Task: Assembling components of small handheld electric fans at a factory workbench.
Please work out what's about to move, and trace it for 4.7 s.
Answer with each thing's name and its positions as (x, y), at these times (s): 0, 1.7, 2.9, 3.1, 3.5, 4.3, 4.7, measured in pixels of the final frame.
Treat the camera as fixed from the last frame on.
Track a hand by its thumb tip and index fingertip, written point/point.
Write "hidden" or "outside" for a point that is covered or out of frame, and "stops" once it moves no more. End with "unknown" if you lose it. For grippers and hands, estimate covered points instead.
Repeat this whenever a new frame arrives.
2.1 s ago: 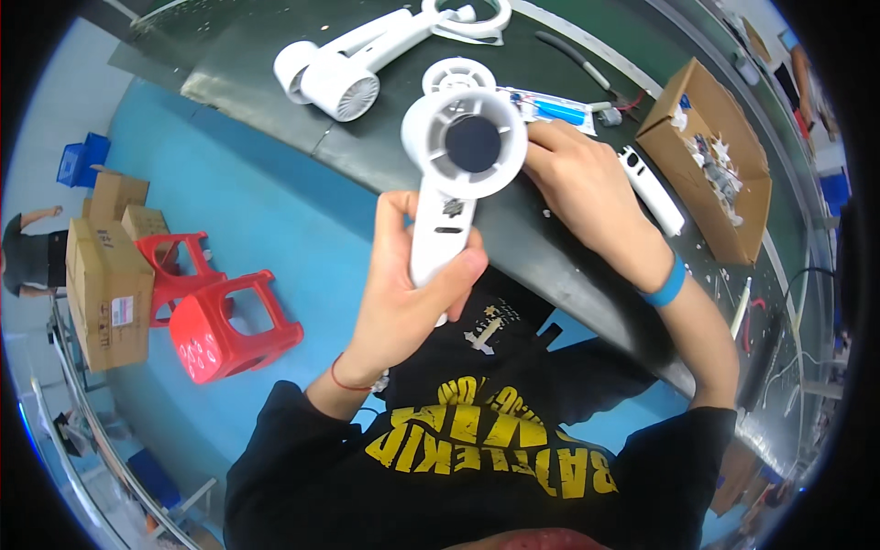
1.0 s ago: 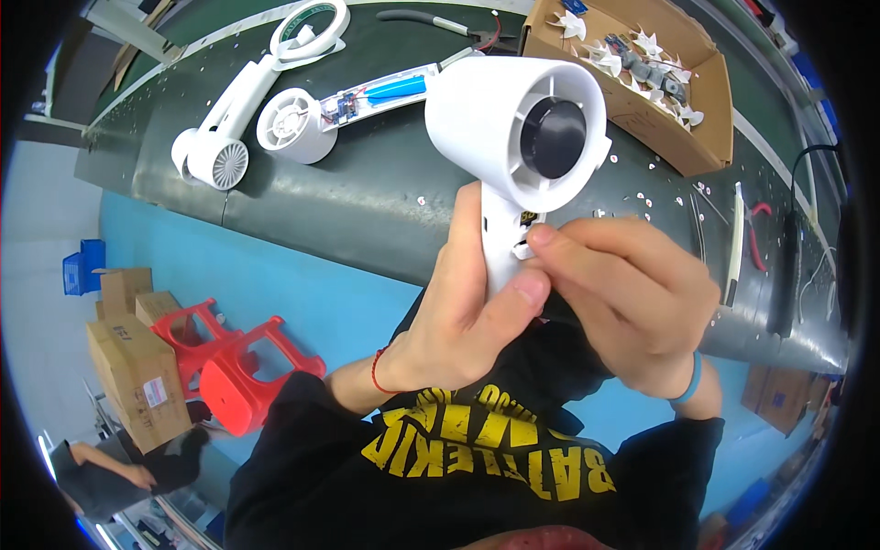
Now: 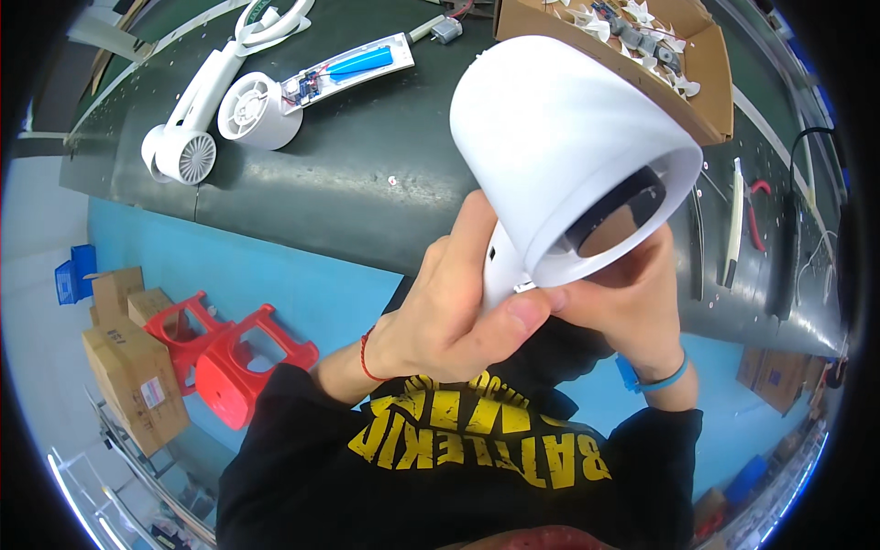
white handheld fan with black center disc: (536, 213) (563, 164) (494, 223) (491, 232) (502, 228) (783, 275) (818, 233)
left hand: (532, 302)/(533, 193) (572, 243)/(580, 166) (467, 268)/(511, 268) (478, 329)/(513, 296) (506, 309)/(517, 266) (790, 224)/(809, 271) unknown
right hand: (534, 306)/(553, 173) (575, 215)/(593, 163) (751, 148)/(750, 129) (744, 153)/(740, 138) (751, 152)/(749, 136) (788, 249)/(786, 225) (825, 248)/(811, 217)

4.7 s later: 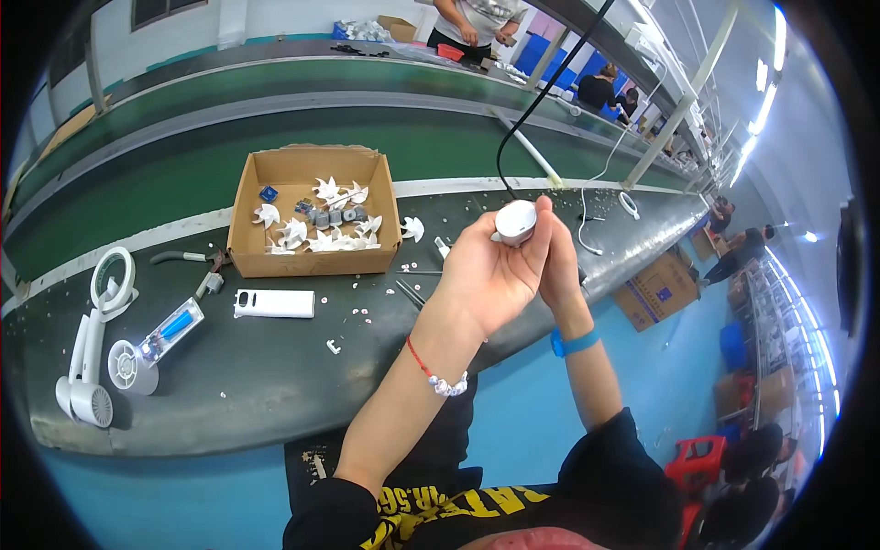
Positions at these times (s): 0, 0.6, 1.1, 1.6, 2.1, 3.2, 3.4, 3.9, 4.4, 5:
white handheld fan with black center disc: (516, 223) (498, 202) (481, 197) (472, 205) (474, 200) (353, 398) (279, 373) (164, 328) (158, 348) (158, 348)
white handheld fan with blue battery and lit display: (150, 348) (150, 348) (150, 348) (150, 348) (150, 348) (150, 348) (150, 348) (216, 436) (304, 408) (300, 400)
white fan handle cover: (275, 304) (275, 304) (275, 304) (275, 304) (275, 304) (275, 304) (275, 304) (275, 304) (261, 306) (350, 357)
left hand: (509, 211)/(533, 207) (488, 200)/(506, 186) (471, 195)/(484, 186) (463, 200)/(476, 194) (449, 187)/(466, 191) (353, 438)/(351, 428) (168, 377)/(120, 342) (206, 464)/(180, 423) (289, 431)/(279, 397) (291, 420)/(280, 385)
right hand: (541, 218)/(514, 215) (527, 204)/(507, 205) (510, 197)/(487, 192) (501, 203)/(482, 205) (481, 174)/(474, 163) (369, 412)/(327, 322) (309, 387)/(236, 318) (159, 323)/(123, 293) (273, 318)/(256, 290) (370, 372)/(340, 336)

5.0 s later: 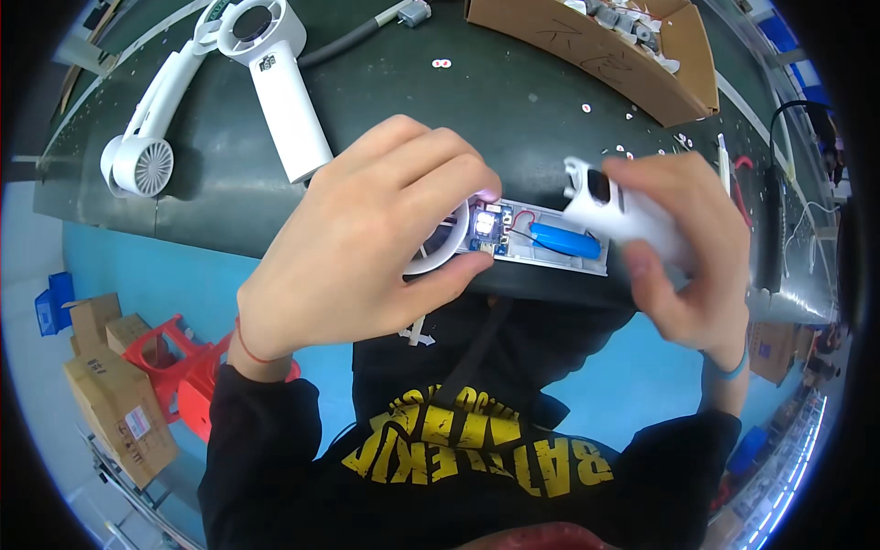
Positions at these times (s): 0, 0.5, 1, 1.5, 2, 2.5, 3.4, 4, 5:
white handheld fan with blue battery and lit display: (487, 230) (488, 240) (481, 228) (494, 257) (517, 223) (533, 238) (540, 240) (527, 224) (484, 229)
white fan handle cover: (630, 217) (619, 139) (545, 100) stops
black corded electric screwdriver: hidden hidden hidden (769, 211) (813, 232) (693, 232) (679, 222) (790, 208) (765, 208)
left hand: (458, 256)/(479, 197) (454, 266)/(478, 205) (450, 256)/(475, 194) (489, 289)/(506, 242) (482, 245)/(513, 203) (494, 249)/(520, 203) (499, 246)/(522, 195) (504, 232)/(515, 183) (479, 269)/(480, 208)
right hand: (638, 257)/(622, 176) (623, 165)/(604, 105) (746, 168)/(746, 145) (766, 209)/(780, 213) unknown

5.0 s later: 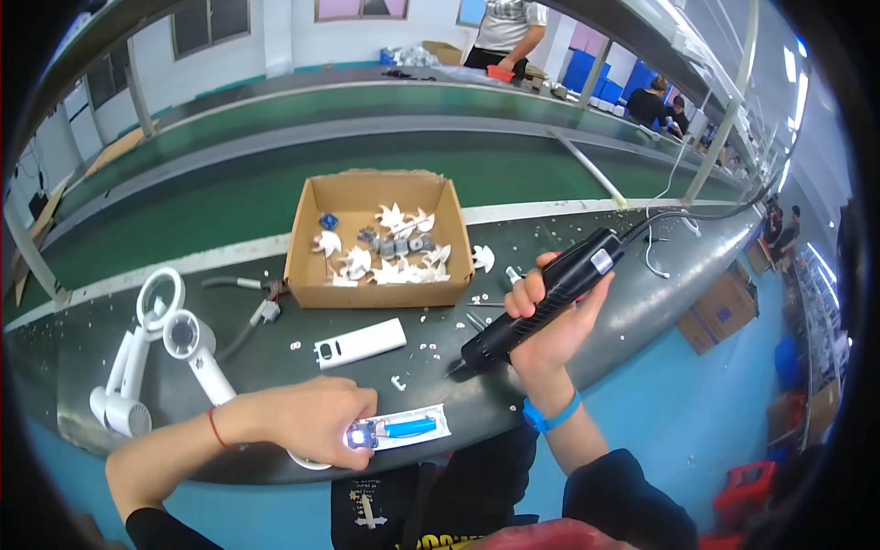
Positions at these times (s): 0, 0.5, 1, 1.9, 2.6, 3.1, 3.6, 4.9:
black corded electric screwdriver: (543, 300) (538, 307) (536, 306) (536, 316) (531, 324) (527, 333) (535, 331) (441, 367)
left hand: (365, 459)/(352, 423) (355, 455)/(349, 425) (350, 449)/(354, 412) (354, 448)/(356, 415) (347, 451)/(358, 419) (350, 454)/(360, 421) (357, 444)/(360, 417) (357, 440)/(360, 401)
right hand: (616, 277)/(544, 261) (612, 272)/(551, 263) (599, 256)/(543, 243) (592, 266)/(541, 253) (584, 269)/(540, 260) (579, 275)/(555, 278) (593, 275)/(575, 291) (527, 406)/(387, 366)

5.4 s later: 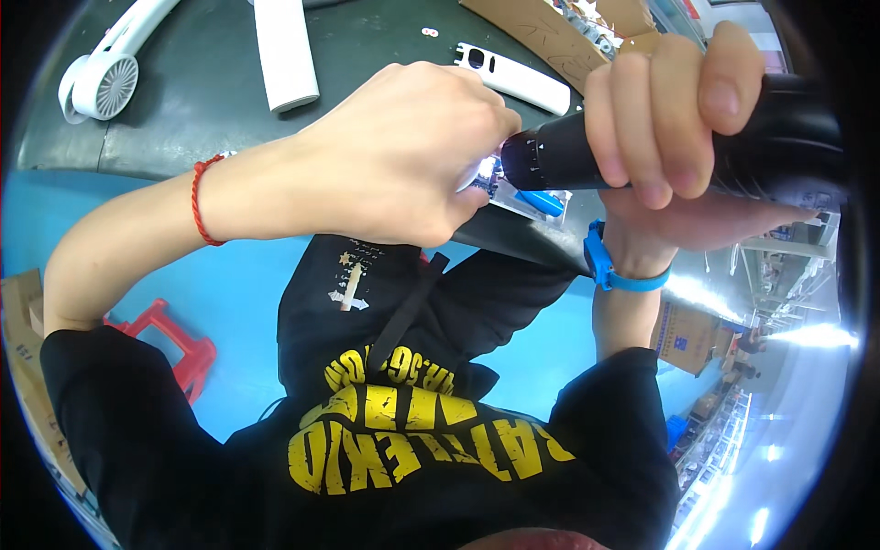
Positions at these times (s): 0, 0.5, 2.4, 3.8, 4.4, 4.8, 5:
white handheld fan with blue battery and lit display: (488, 173) (487, 191) (458, 171) (452, 164) (449, 165) (436, 182) (437, 185)
white fan handle cover: (514, 78) (514, 78) (508, 78) (495, 181) (485, 178) (501, 207) (499, 203)
black corded electric screwdriver: (674, 144) (830, 225) (692, 219) stops
left hand: (463, 176)/(482, 140) (475, 212)/(490, 166) (428, 204)/(459, 138) (440, 204)/(465, 142) (448, 212)/(465, 139) (440, 224)/(464, 149) (439, 226)/(473, 136)
right hand: (828, 272)/(736, 148) (816, 249)/(675, 158) (523, 110)/(525, 66) (514, 241)/(517, 172) (497, 232)/(505, 157) (506, 247)/(499, 247) (507, 253)/(507, 232)

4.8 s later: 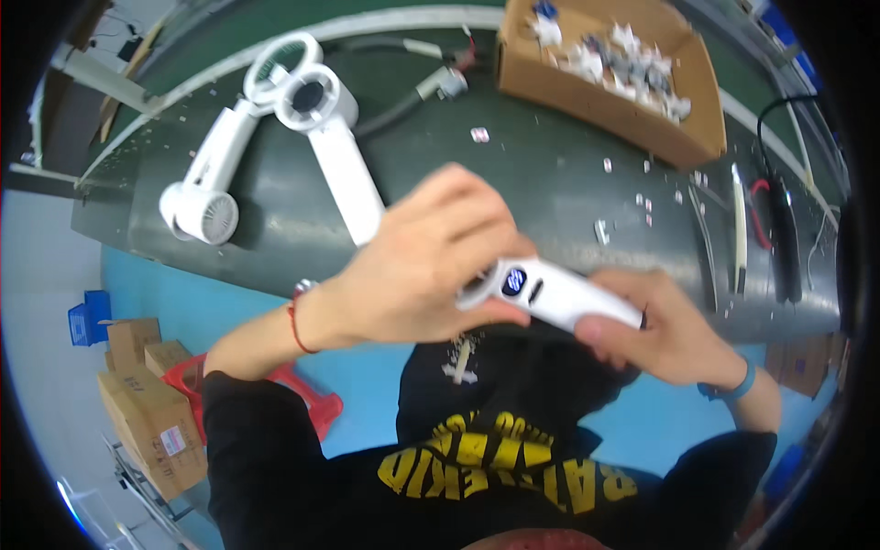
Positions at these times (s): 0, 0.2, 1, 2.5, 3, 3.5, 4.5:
white handheld fan with blue battery and lit display: (509, 280) (508, 285) (523, 274) (549, 210) (554, 204) (561, 231) (538, 215)
white fan handle cover: (567, 298) (563, 296) (575, 297) (544, 276) (549, 271) (545, 279) (528, 275)
small white plastic button: (601, 232) (601, 232) (601, 232) (578, 264) (552, 254) (553, 281) hidden
left hand: (516, 318)/(524, 252) (514, 320)/(528, 239) (502, 313)/(539, 227) (561, 293)/(571, 212) (567, 285)/(568, 229) (556, 290)/(558, 234) (543, 277)/(558, 213)
right hand: (575, 335)/(577, 328) (576, 340)/(582, 315) (580, 306)/(583, 324) (593, 285)/(587, 242) (581, 275)/(563, 249) (566, 292)/(579, 211) (552, 262)/(568, 228)

